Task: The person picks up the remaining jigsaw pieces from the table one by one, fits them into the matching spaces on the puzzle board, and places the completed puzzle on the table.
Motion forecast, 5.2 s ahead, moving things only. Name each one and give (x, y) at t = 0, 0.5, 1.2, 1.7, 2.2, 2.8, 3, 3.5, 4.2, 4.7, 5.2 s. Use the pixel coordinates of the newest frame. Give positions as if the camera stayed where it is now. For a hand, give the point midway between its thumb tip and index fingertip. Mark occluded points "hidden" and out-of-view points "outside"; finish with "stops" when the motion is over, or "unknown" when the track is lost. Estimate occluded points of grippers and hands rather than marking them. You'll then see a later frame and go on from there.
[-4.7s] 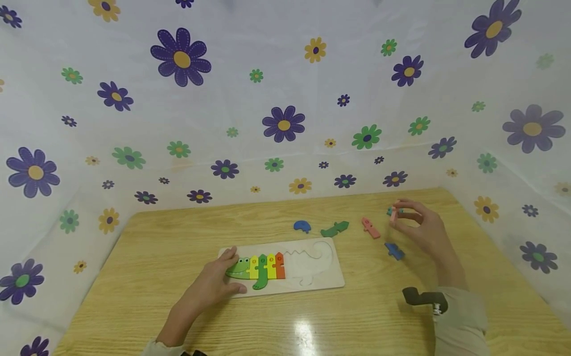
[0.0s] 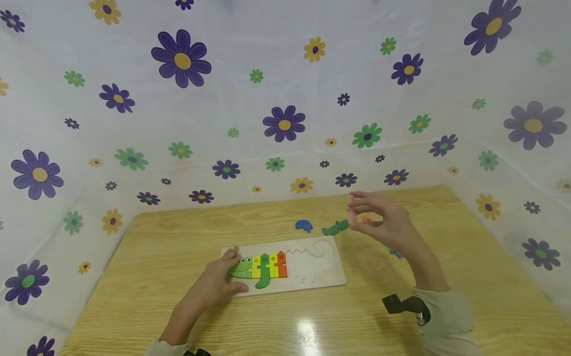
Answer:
light pink puzzle piece: (352, 218) (348, 221) (340, 226) (333, 229) (329, 231) (324, 236) (321, 237) (318, 238) (310, 243) (305, 248) (302, 250)
right hand: (350, 216) (344, 219) (336, 224) (330, 226) (325, 228) (321, 234) (319, 236) (316, 238) (310, 244) (303, 248) (302, 251)

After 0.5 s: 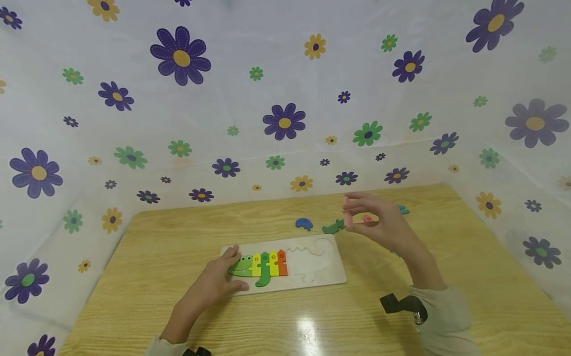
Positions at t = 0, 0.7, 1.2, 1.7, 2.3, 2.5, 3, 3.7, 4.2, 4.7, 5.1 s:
light pink puzzle piece: (348, 220) (340, 224) (333, 228) (329, 230) (324, 235) (322, 235) (319, 237) (310, 241) (305, 246) (303, 249) (301, 251)
right hand: (345, 217) (336, 222) (330, 224) (325, 226) (322, 233) (320, 234) (316, 237) (310, 242) (304, 247) stops

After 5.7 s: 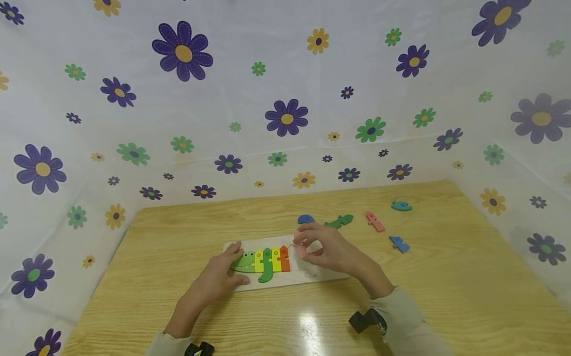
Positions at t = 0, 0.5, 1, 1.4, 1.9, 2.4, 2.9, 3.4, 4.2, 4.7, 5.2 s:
right hand: (300, 250) (297, 254) (296, 257) (294, 259) (293, 261) (293, 262) (295, 261) (296, 258) (313, 245) (318, 240) (327, 232)

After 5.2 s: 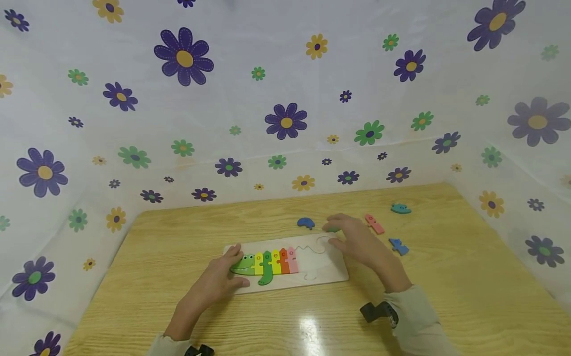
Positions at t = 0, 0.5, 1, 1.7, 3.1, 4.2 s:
right hand: (326, 234) (332, 230) (343, 224) (357, 219) (365, 225) (368, 228)

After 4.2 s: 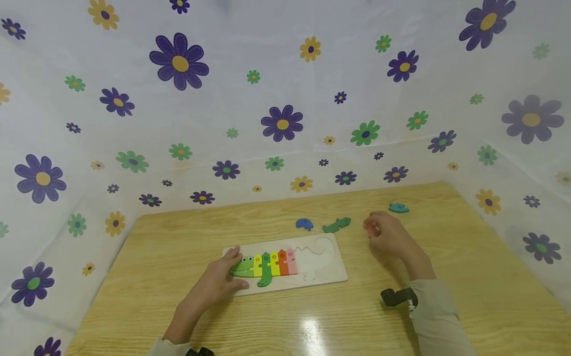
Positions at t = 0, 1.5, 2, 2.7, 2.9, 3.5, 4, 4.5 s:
right hand: (366, 228) (370, 219) (370, 217) (371, 216) (370, 216) (369, 216) (367, 218) (362, 220)

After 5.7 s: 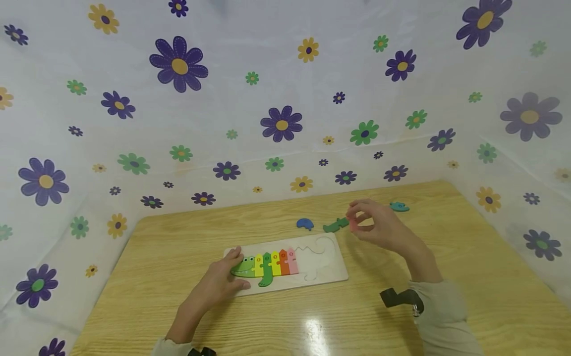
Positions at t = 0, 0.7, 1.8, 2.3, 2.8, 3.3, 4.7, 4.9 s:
coral pink puzzle piece: (352, 223) (348, 225) (340, 229) (336, 233) (329, 236) (326, 239) (316, 245) (314, 246)
right hand: (351, 224) (346, 227) (338, 230) (332, 232) (327, 237) (324, 239) (313, 245) (312, 247)

